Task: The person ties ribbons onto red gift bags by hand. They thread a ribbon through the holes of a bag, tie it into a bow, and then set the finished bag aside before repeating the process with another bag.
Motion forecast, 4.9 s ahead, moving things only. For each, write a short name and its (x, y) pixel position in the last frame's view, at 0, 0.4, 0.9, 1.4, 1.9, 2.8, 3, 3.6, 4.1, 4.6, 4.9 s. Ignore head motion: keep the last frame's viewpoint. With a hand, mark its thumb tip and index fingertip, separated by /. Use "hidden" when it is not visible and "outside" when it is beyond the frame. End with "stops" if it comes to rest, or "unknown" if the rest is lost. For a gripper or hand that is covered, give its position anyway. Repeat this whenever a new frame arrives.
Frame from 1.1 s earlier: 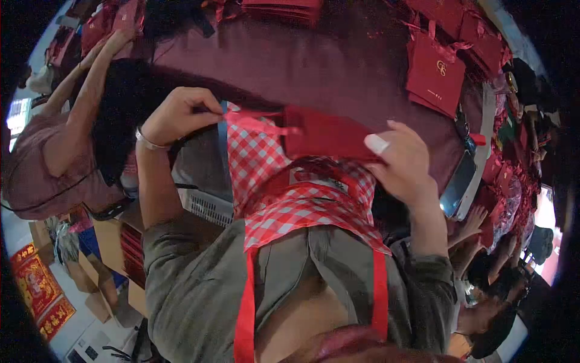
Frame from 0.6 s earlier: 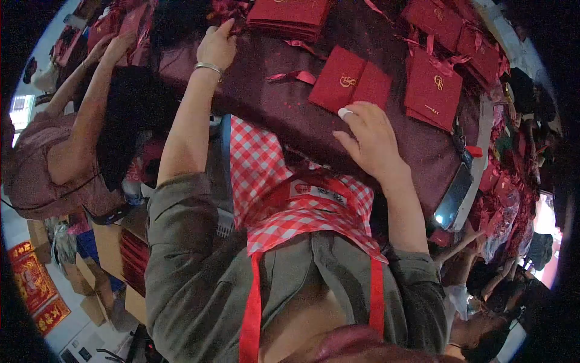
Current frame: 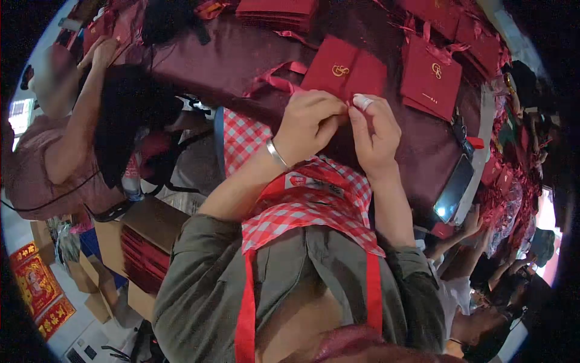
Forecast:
red gift bag with gold logo: (344, 73) (344, 73) (343, 83) (336, 104) (331, 111) (326, 112) (327, 113) (332, 113) (337, 112) (336, 113) (340, 103)
red satin ribbon: (349, 103) (347, 133) (335, 140) (346, 138) (343, 138) (342, 136) (343, 136) (345, 128) (336, 130) (336, 131) (335, 127)
left hand: (336, 118)/(341, 110) (339, 80)/(336, 65) (330, 73)/(326, 62) (328, 80)/(331, 74) (328, 87)/(326, 82) (327, 82)/(328, 79) (327, 84)/(328, 77) (327, 87)/(327, 69) (325, 85)/(325, 71) (316, 80)/(324, 68) (319, 86)/(328, 75)
right hand: (350, 112)/(356, 101) (380, 94)/(383, 88) (359, 98)/(362, 91) (351, 82)/(356, 82) (344, 88)/(344, 83) (336, 83)/(333, 80) (335, 82)/(333, 80) (331, 72)/(332, 64) (327, 73)/(326, 66) (329, 78)/(338, 54) (344, 94)/(348, 76)

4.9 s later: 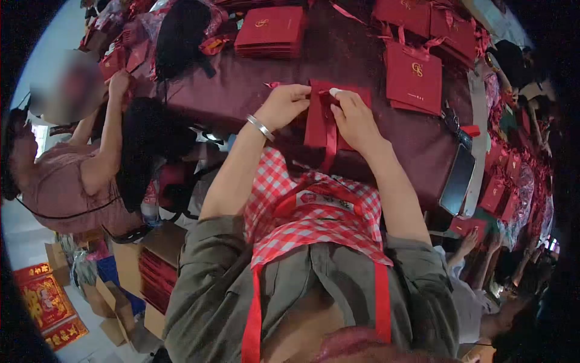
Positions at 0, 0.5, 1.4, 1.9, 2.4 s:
red satin ribbon: (331, 138) (322, 125) (328, 139) (330, 112) (334, 108)
left hand: (311, 103)/(319, 92) (284, 90)/(281, 89) (327, 173)/(324, 173) (304, 158)/(305, 152) (293, 138)/(296, 133)
right hand: (335, 107)/(336, 90) (339, 105)/(336, 89) (335, 107)/(332, 92) (303, 161)/(302, 142) (317, 150)/(316, 143)

